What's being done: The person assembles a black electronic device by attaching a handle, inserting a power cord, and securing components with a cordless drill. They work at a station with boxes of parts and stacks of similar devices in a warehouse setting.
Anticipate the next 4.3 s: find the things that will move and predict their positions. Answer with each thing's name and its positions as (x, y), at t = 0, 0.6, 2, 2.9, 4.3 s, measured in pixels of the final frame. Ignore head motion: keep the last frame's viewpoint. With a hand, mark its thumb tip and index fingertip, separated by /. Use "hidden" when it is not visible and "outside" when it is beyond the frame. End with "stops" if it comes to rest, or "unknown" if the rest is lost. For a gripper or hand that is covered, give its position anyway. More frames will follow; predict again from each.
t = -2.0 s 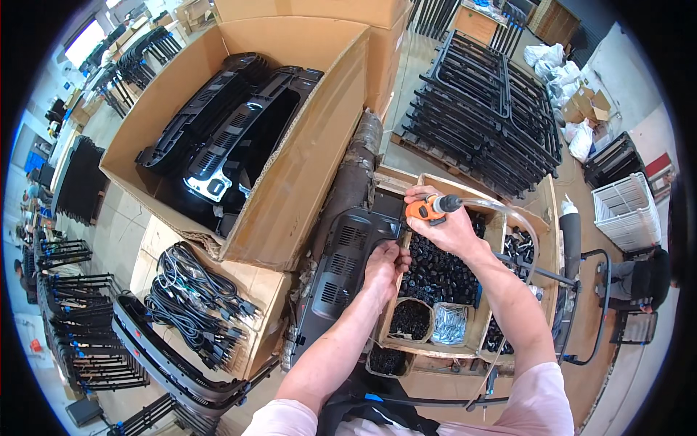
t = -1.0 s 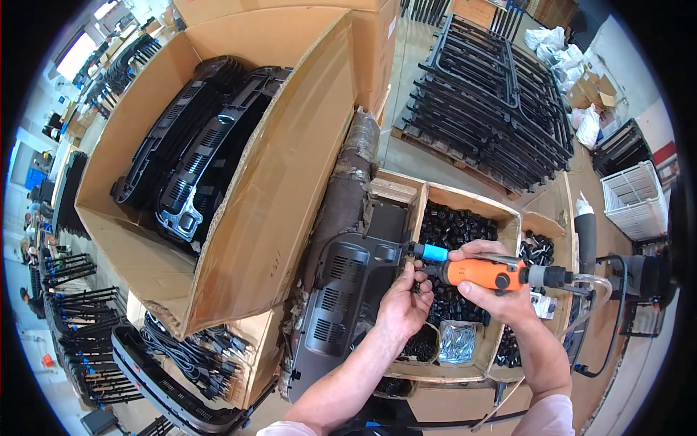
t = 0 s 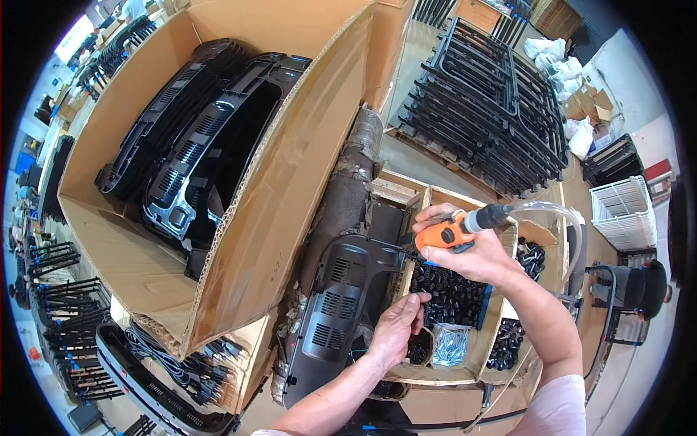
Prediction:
orange pneumatic screwdriver: (446, 233) (447, 245) (393, 237) (400, 273) (323, 280)
handful of small black screws: hidden hidden (401, 316) hidden (372, 374)
left hand: (414, 297)/(428, 297) (396, 275)/(407, 280) (388, 294)/(402, 294) (360, 271)/(372, 275) (366, 360)/(379, 357)
right hand: (428, 253)/(423, 224) (423, 259)/(418, 234) (381, 245)/(378, 223) (389, 264)/(389, 222) (325, 271)/(326, 249)

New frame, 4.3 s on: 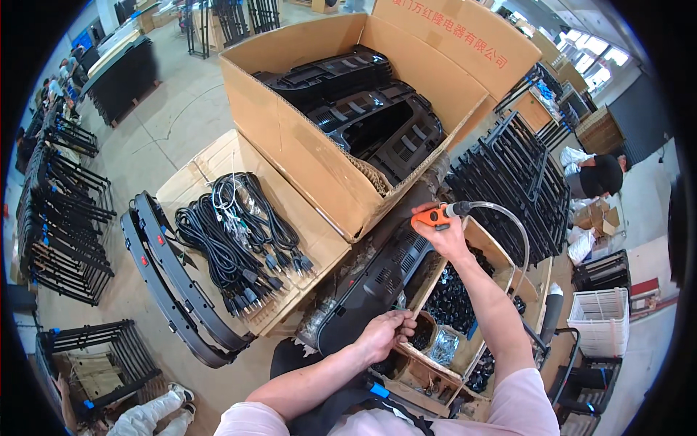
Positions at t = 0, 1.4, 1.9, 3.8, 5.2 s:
orange pneumatic screwdriver: (435, 216) (492, 414) (496, 388) (470, 312) (470, 312)
handful of small black screws: (401, 329) hidden hidden hidden (340, 350)
left hand: (401, 315)/(411, 315) (428, 333)/(425, 329) (425, 301)/(428, 292) (409, 352)/(411, 354) (346, 349)/(353, 345)
right hand: (417, 224)/(420, 212) (484, 407)/(497, 396) (486, 382)/(494, 372) (433, 363)/(431, 359) (357, 322)/(361, 313)

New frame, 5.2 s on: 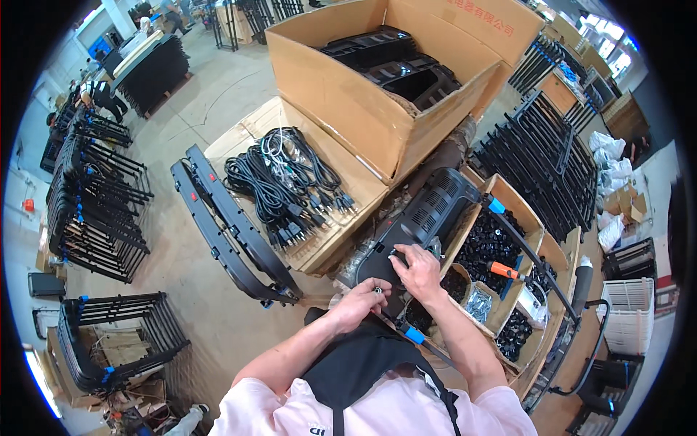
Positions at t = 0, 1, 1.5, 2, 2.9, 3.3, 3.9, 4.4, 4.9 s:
left hand: (384, 289)/(390, 287) (414, 273)/(416, 272) (420, 262)/(425, 269) (414, 227)/(425, 238) (420, 271)/(424, 277) (438, 284)/(440, 291) (443, 280)/(446, 286) (447, 275)/(449, 280) (454, 262)/(457, 267)
right hand: (395, 260)/(399, 250) (424, 257)/(420, 247) (426, 262)/(427, 254) (429, 226)/(431, 216) (451, 218)/(453, 213) (446, 288)/(446, 275) (442, 276)/(440, 264) (447, 276)/(443, 265) (463, 269)/(463, 264)

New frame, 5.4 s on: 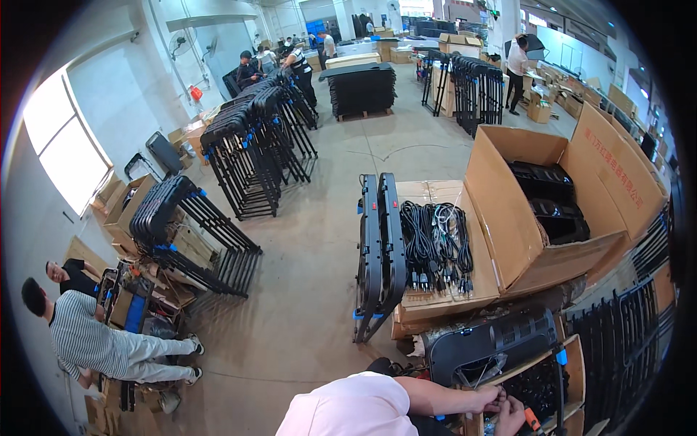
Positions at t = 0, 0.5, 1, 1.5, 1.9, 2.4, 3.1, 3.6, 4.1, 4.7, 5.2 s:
orange pneumatic screwdriver: (531, 417) (531, 417) (531, 416) (539, 402) (558, 412) (529, 381) (536, 356) (562, 316) (561, 303) (560, 296) (561, 289)
left hand: (502, 388)/(505, 394) (493, 396)/(493, 402) (476, 387)/(475, 395) (477, 383)/(478, 389) (492, 365)/(492, 374) (501, 356)/(503, 358) (497, 348)/(503, 355) (501, 362)/(504, 371) (500, 355)/(503, 365) (495, 352)/(498, 361) (502, 349)/(505, 356)
right hand: (507, 404)/(510, 400) (518, 418)/(514, 420) (535, 405)/(533, 410) (533, 390)/(542, 392) (554, 399)/(563, 396) (525, 381)/(541, 373) (520, 370)/(538, 364) (552, 325)/(565, 322) (551, 313)/(563, 309) (549, 308)/(561, 302) (548, 302)/(558, 295)

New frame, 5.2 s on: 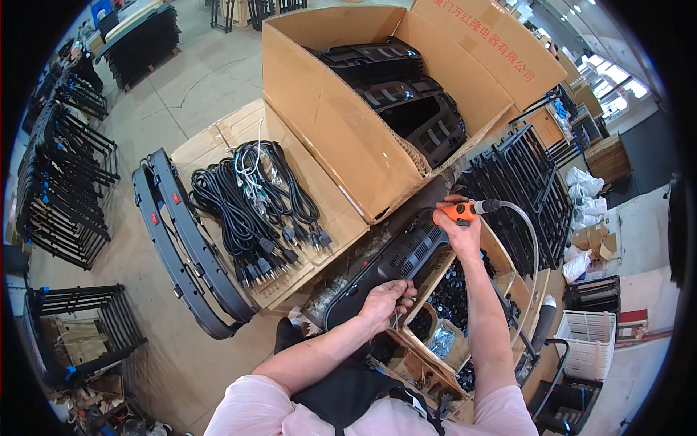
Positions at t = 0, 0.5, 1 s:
orange pneumatic screwdriver: (458, 211) (456, 211) (473, 257)
left hand: (403, 282)/(411, 285) (404, 257)/(412, 261) (402, 243)/(411, 248)
right hand: (438, 214)/(447, 200) (434, 214)/(442, 202) (456, 255)/(466, 235)

